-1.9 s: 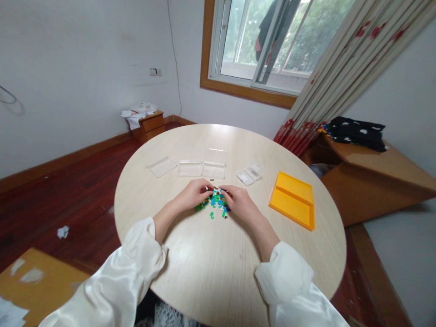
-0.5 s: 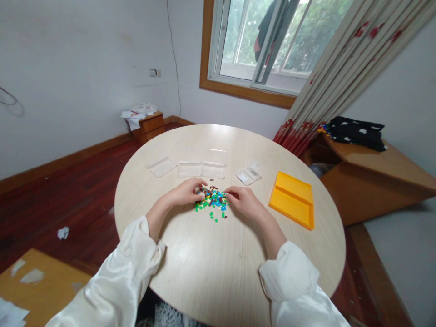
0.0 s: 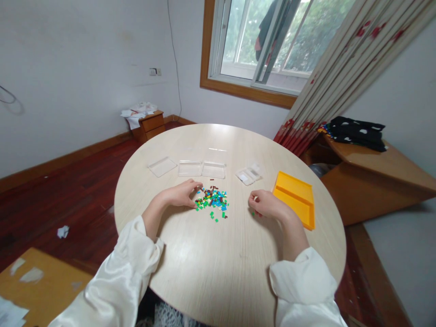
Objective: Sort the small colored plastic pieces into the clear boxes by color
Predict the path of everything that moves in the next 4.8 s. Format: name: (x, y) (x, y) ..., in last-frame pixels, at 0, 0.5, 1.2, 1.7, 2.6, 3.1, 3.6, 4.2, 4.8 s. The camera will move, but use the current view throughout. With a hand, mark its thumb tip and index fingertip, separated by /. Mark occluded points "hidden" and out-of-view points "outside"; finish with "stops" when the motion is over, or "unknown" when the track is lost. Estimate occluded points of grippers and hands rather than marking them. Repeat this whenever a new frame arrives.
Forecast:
left hand: (195, 206)/(203, 189) (204, 201)/(208, 200) (209, 214)/(216, 186) (210, 202)/(216, 197) (198, 214)/(210, 191) (208, 200)/(213, 198) (209, 196)/(214, 195) (204, 214)/(213, 186) (209, 200)/(212, 187)
right hand: (252, 204)/(251, 207) (232, 197)/(227, 196) (212, 213)/(213, 184) (215, 202)/(211, 196) (224, 224)/(216, 191) (217, 201)/(213, 194) (223, 196)/(214, 193) (225, 214)/(223, 199) (223, 200)/(222, 200)

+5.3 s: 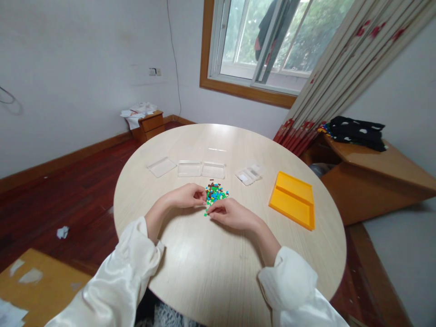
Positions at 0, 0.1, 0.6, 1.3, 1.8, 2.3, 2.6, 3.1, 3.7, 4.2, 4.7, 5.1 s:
clear plastic box: (161, 166) (161, 166) (161, 166) (161, 166) (161, 166) (161, 166) (159, 167) (174, 167) (186, 169) (184, 169) stops
clear plastic box: (189, 169) (189, 169) (189, 169) (189, 169) (189, 169) (189, 169) (189, 169) (200, 171) (210, 173) stops
clear plastic box with open lid: (213, 170) (213, 170) (213, 170) (213, 170) (213, 170) (213, 170) (213, 170) (222, 173) (232, 175) stops
left hand: (208, 207)/(203, 206) (210, 203)/(206, 204) (197, 212)/(201, 178) unknown
right hand: (211, 216)/(207, 220) (214, 208)/(209, 212) (230, 221)/(235, 184) (221, 222)/(233, 188) (218, 213)/(231, 189) (215, 200)/(223, 177) (198, 214)/(200, 188) (207, 199)/(208, 188) (230, 189)/(223, 185) (237, 193)/(227, 192) (233, 193)/(224, 191) (227, 194)/(218, 190)

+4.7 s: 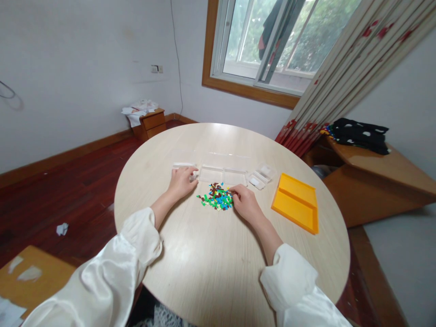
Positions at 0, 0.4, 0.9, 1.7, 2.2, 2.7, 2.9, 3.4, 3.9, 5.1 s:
left hand: (196, 180)/(198, 171) (192, 178)/(197, 173) (206, 188)/(209, 190) (208, 190)/(210, 193) (209, 190)/(210, 193) (209, 190)/(210, 193) (209, 189)/(210, 193) (215, 193)/(220, 190) (216, 192)/(216, 195) (180, 167)/(182, 163)
right hand: (236, 194)/(226, 192) (229, 195)/(220, 192) (224, 196)/(218, 194) (226, 198)/(222, 198) (227, 199)/(222, 197) (229, 198)/(223, 196) (229, 194)/(224, 193) (223, 193)/(218, 191) stops

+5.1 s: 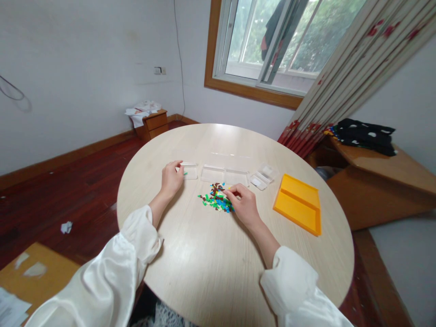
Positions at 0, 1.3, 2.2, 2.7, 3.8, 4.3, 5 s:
small green plastic piece: hidden (202, 177) (186, 174) (186, 174) (186, 174) (186, 174) hidden
small green plastic piece: hidden hidden hidden hidden hidden (220, 190) (199, 172)
left hand: (182, 166)/(184, 163) (202, 179)/(203, 183) (177, 170)/(178, 173) (178, 170)/(180, 172) (188, 169)/(188, 171) (218, 194)/(218, 189) (198, 174)/(197, 177)
right hand: (225, 191)/(227, 197) (232, 188)/(228, 186) (228, 196)/(222, 198) (224, 195)/(220, 196) (226, 192)/(223, 193) (224, 192)/(221, 192) (224, 202)/(223, 204)

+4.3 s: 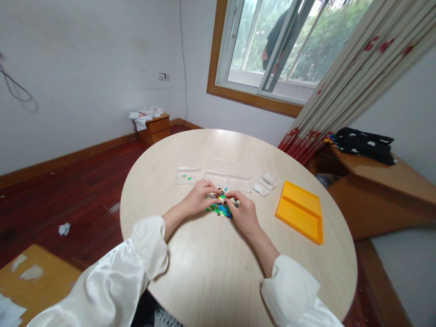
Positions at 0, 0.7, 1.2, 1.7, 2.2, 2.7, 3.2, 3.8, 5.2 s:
small green plastic piece: (223, 196) (202, 177) (196, 175) (187, 173) hidden hidden hidden hidden hidden
small green plastic piece: hidden hidden hidden hidden hidden hidden (223, 200) (197, 173) (188, 174)
left hand: (220, 200)/(221, 195) (201, 180)/(200, 183) (194, 176)/(195, 179) (186, 174)/(188, 174) (186, 175)/(188, 173) (209, 187)/(210, 187) (222, 201)/(222, 202) (195, 176)/(197, 176) (187, 176)/(190, 174)
right hand: (226, 198)/(224, 198) (227, 208)/(225, 210) (227, 212)/(224, 214) (226, 208)/(224, 211) (228, 203)/(226, 204) (229, 201)/(226, 202) (225, 202)/(221, 202) (213, 209)/(207, 204) (220, 203)/(216, 202)

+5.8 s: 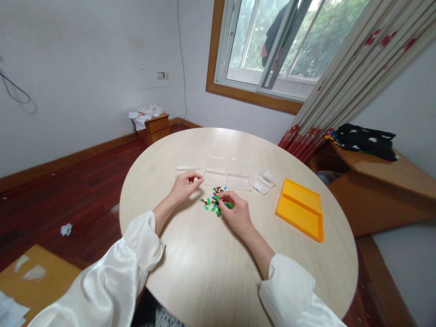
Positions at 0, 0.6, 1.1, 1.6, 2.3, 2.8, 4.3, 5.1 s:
small green plastic piece: (217, 197) (216, 196) (184, 176) (183, 175) (189, 177) (189, 177) (189, 177) hidden
left hand: (202, 179)/(203, 181) (216, 197)/(215, 199) (192, 174)/(193, 176) (188, 174)/(191, 173) (187, 174)/(190, 173) (186, 174)/(189, 172) (211, 193)/(211, 195) (185, 175)/(188, 175)
right hand: (220, 200)/(217, 198) (219, 199)/(218, 198) (212, 207)/(208, 207) (208, 211)/(206, 211) (209, 211)/(206, 212) (209, 210)/(207, 211) (217, 200)/(212, 200) (210, 208)/(207, 201)

